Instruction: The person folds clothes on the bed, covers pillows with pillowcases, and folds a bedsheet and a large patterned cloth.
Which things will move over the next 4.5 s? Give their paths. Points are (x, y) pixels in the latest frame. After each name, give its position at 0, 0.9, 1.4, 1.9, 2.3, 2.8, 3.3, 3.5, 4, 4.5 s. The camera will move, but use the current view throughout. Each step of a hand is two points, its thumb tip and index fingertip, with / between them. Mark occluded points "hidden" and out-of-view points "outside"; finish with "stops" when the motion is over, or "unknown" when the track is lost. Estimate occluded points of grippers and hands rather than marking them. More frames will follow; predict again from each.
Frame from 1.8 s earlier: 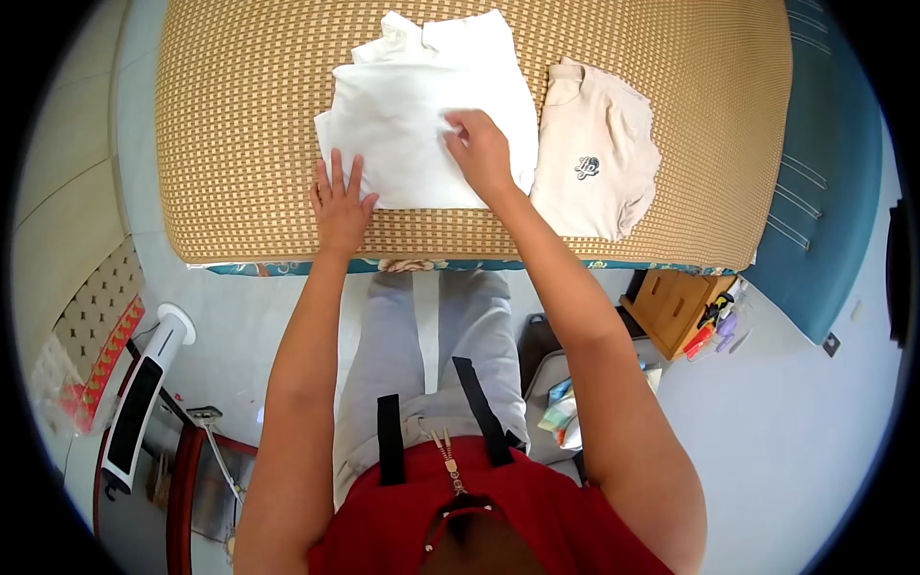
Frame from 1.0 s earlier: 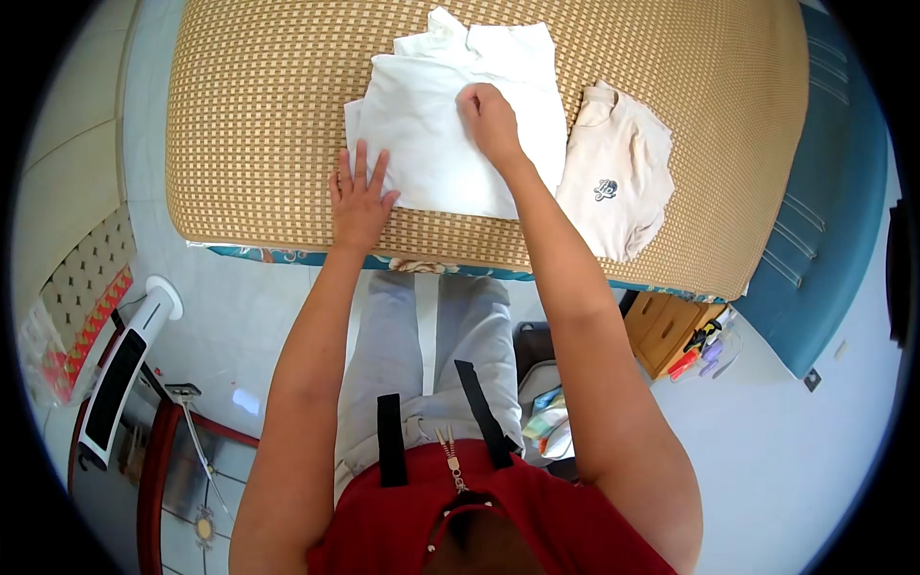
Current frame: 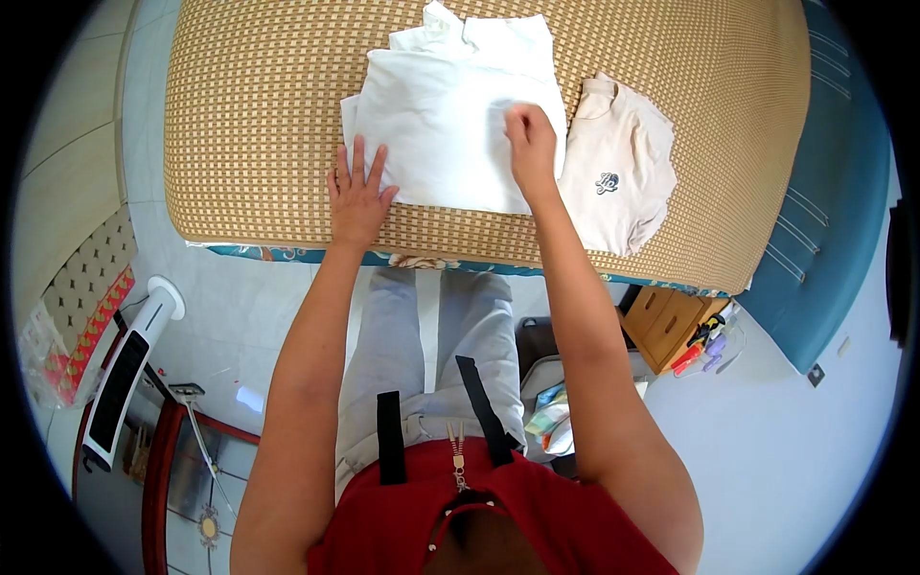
beige T-shirt with logo: (618, 167) (618, 167) (632, 182) (683, 215) (615, 372) (496, 325) (476, 117) (467, 117) (467, 117) (480, 117)
left hand: (393, 188)/(383, 147) (396, 188)/(390, 150) (411, 196)/(406, 161) (564, 267)/(584, 229) (536, 312)/(561, 296) (364, 349)/(367, 327) (414, 116)/(417, 77) (406, 198)/(415, 152) (378, 255)/(383, 233) (456, 189)/(469, 141)
right hand: (513, 114)/(511, 118) (540, 322)/(544, 324) (566, 244)/(579, 212) (655, 274)/(668, 261) (611, 410)/(627, 389) (570, 346)/(570, 327) (559, 141)/(585, 120) (528, 181)/(560, 158) (526, 235)/(544, 210) (558, 96)/(569, 82)

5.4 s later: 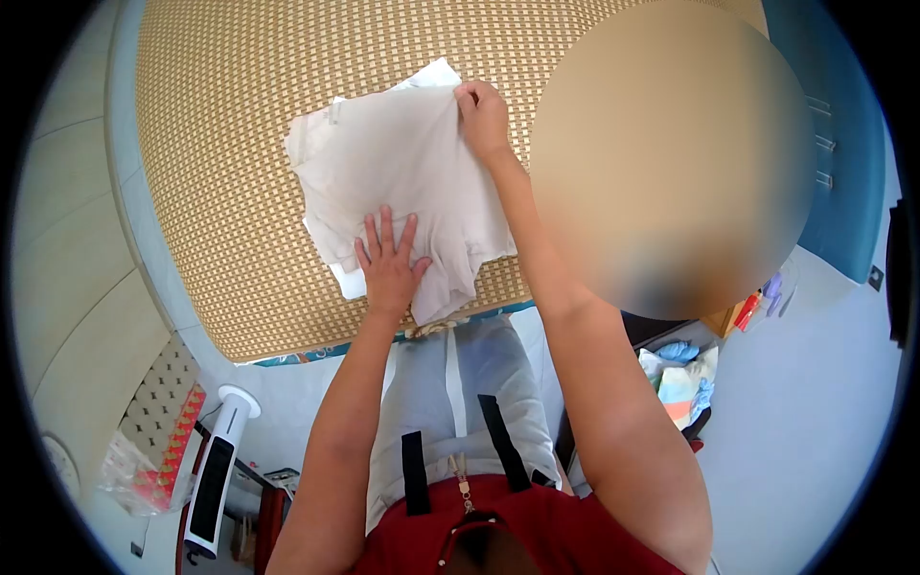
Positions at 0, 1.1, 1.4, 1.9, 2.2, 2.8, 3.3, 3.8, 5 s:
beige T-shirt with logo: (400, 184) (520, 213) stops
blue patterned cloth: (703, 397) (703, 397) (703, 397) (703, 397) (703, 397) (703, 397) (703, 397) (724, 411) (737, 546)
left hand: (426, 261)/(414, 218) (419, 272)/(417, 227) (461, 311)/(459, 278) (629, 390)/(631, 365) (658, 373)/(660, 350) (711, 346)/(711, 329) (706, 378)/(706, 361) (718, 400)/(738, 383) (726, 354)/(716, 344)
right hand: (461, 92)/(462, 93) (598, 407)/(610, 397) (553, 440)/(538, 436) (633, 440)/(627, 437) (634, 450)/(628, 450) (684, 442)/(679, 436) (701, 403)/(714, 408) (723, 415)/(726, 414) (743, 535)/(739, 550)

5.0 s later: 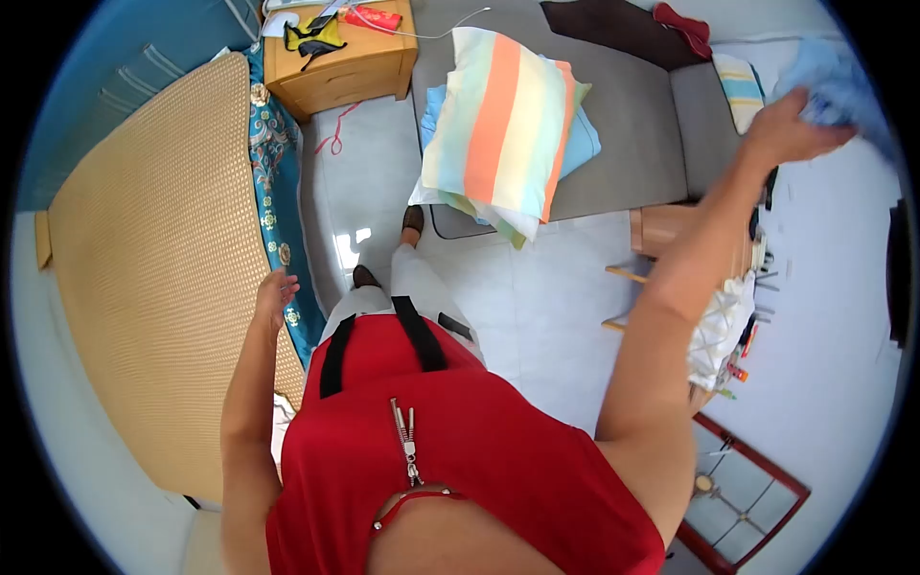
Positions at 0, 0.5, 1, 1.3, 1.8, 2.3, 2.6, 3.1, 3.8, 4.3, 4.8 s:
blue patterned cloth: (837, 89) (503, 220) (537, 79) (431, 222) (328, 178) hidden hidden (215, 232) (182, 277) (97, 290) (149, 146)
left hand: (282, 267)/(286, 267) (293, 266)/(294, 266) (324, 260)/(322, 257) (302, 268)/(297, 267) (299, 322)/(294, 319) (269, 337)/(267, 338) (303, 331)/(307, 336) (255, 245)/(256, 254) (271, 226)/(280, 232) (194, 237)/(195, 246) (245, 221)/(253, 227)
right hand: (801, 86)/(846, 126) (524, 221)/(509, 198) (542, 90)/(562, 70) (464, 222)/(449, 207) (345, 175)/(317, 170) unknown

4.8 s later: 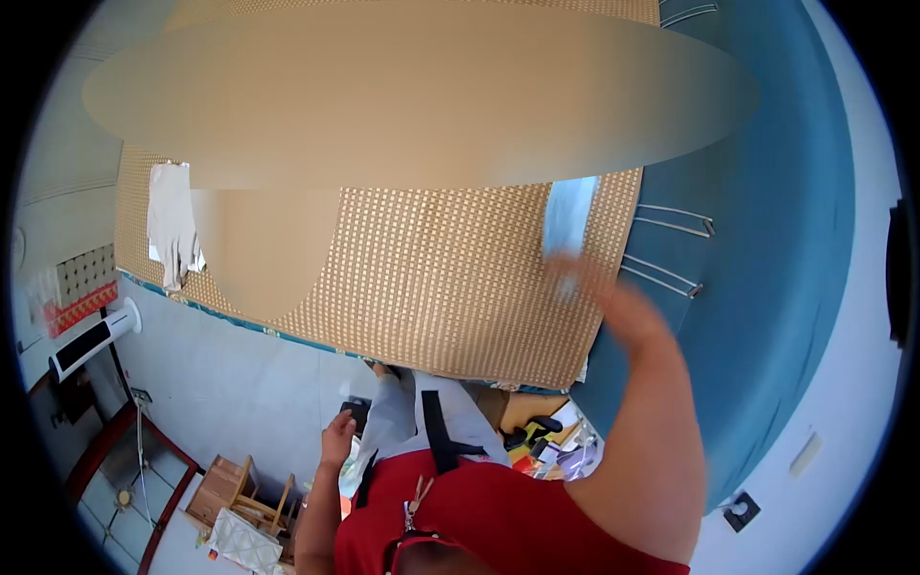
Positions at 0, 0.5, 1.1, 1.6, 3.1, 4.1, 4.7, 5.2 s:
blue patterned cloth: (569, 216) (582, 79) (418, 386) (428, 409) (423, 408) (391, 417) (443, 419) (371, 401)
woven bamboo bed mat: (402, 158) (402, 158) (402, 158) (400, 205) (332, 204) (340, 231) (440, 304) (440, 304)
left hand: (352, 423)/(348, 413) (347, 401)/(344, 391) (328, 390)/(328, 380) (412, 360)/(419, 347) (358, 201)/(350, 177) (471, 332)/(463, 306) (414, 444)/(438, 423) (374, 456)/(388, 454)
right hand: (550, 248)/(545, 239) (672, 164)/(671, 129) (443, 415)/(438, 403) (403, 444)/(410, 431) (422, 441)/(422, 432) (415, 449)/(413, 437) (423, 457)/(427, 444) (389, 489)/(403, 480)

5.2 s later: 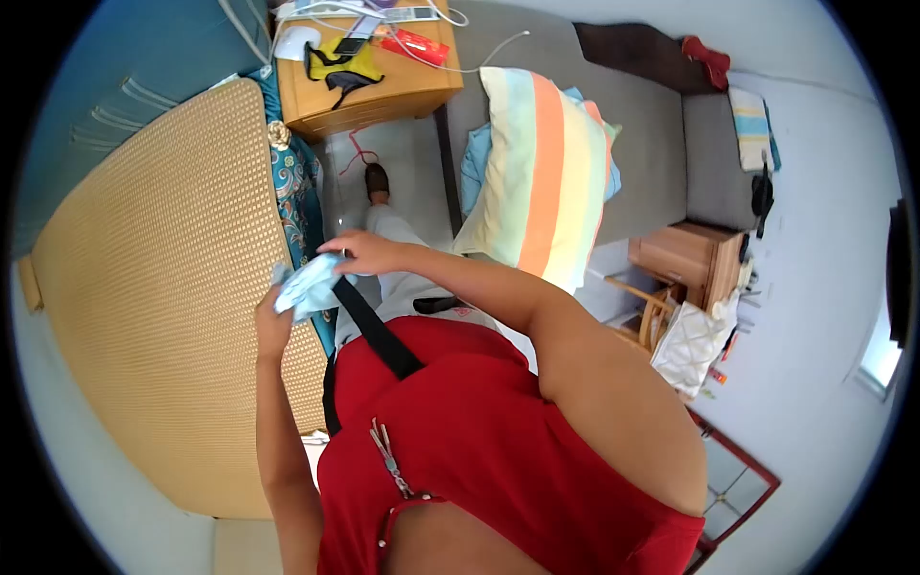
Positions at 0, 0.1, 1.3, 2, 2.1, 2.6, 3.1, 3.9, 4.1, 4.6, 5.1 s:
blue patterned cloth: (309, 286) (274, 297) (255, 336) stops
orange-striped pillow: (538, 175) (538, 175) (547, 174) (428, 290) (379, 329) (266, 393) (192, 419) (211, 399) stops
green-striped pillow: (471, 237) (471, 237) (471, 237) (471, 237) (471, 237) (471, 237) (471, 237) (471, 237) (471, 237) (550, 173) (562, 178)
left hand: (290, 304)/(291, 286) (257, 331)/(249, 312) (388, 345)/(377, 327) (348, 385)/(305, 371) (324, 403)/(275, 410) (284, 479)/(270, 487) (297, 463)/(288, 469) (359, 353)/(350, 343) (389, 308)/(381, 296) (438, 300)/(428, 292) (454, 303)/(446, 294)
right hand: (340, 273)/(324, 256) (406, 238)/(403, 217) (591, 210)/(596, 203) (561, 382)/(540, 377) (509, 415)/(477, 422) (299, 514)/(279, 532) (167, 467)/(152, 459) (499, 230)/(502, 220) (529, 234)/(549, 225) (560, 224)/(568, 230) (576, 221)/(575, 219)

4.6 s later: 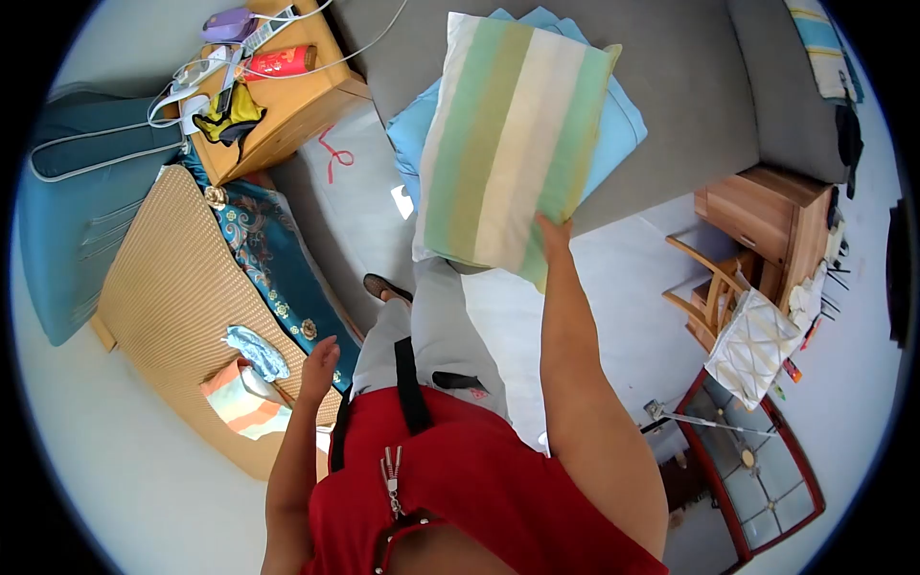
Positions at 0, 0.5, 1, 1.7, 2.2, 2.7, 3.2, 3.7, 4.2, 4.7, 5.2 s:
blue patterned cloth: (257, 351) (257, 351) (257, 351) (257, 351) (257, 351) (257, 351) (247, 385) (244, 389) (72, 442) (238, 345) (277, 346)
green-striped pillow: (509, 144) (510, 156) (376, 269) (221, 367) (221, 309) stops
left hand: (336, 350)/(333, 338) (350, 353)/(348, 341) (332, 362)/(356, 344) (217, 479)/(199, 459) (226, 428)/(225, 423) (272, 381)/(269, 373) (259, 397)/(266, 398) (297, 429)/(299, 425) (316, 435)/(321, 432) (306, 430)/(310, 424) (318, 432)/(322, 427)
right hand: (539, 212)/(563, 213) (544, 213)/(546, 209) (386, 337)/(387, 311) (245, 494)/(246, 489) (272, 432)/(275, 423) (258, 366)/(263, 366) (259, 384)/(272, 390) (231, 395)/(226, 382) (101, 420)/(87, 421) (222, 359)/(221, 331) (276, 331)/(265, 319)

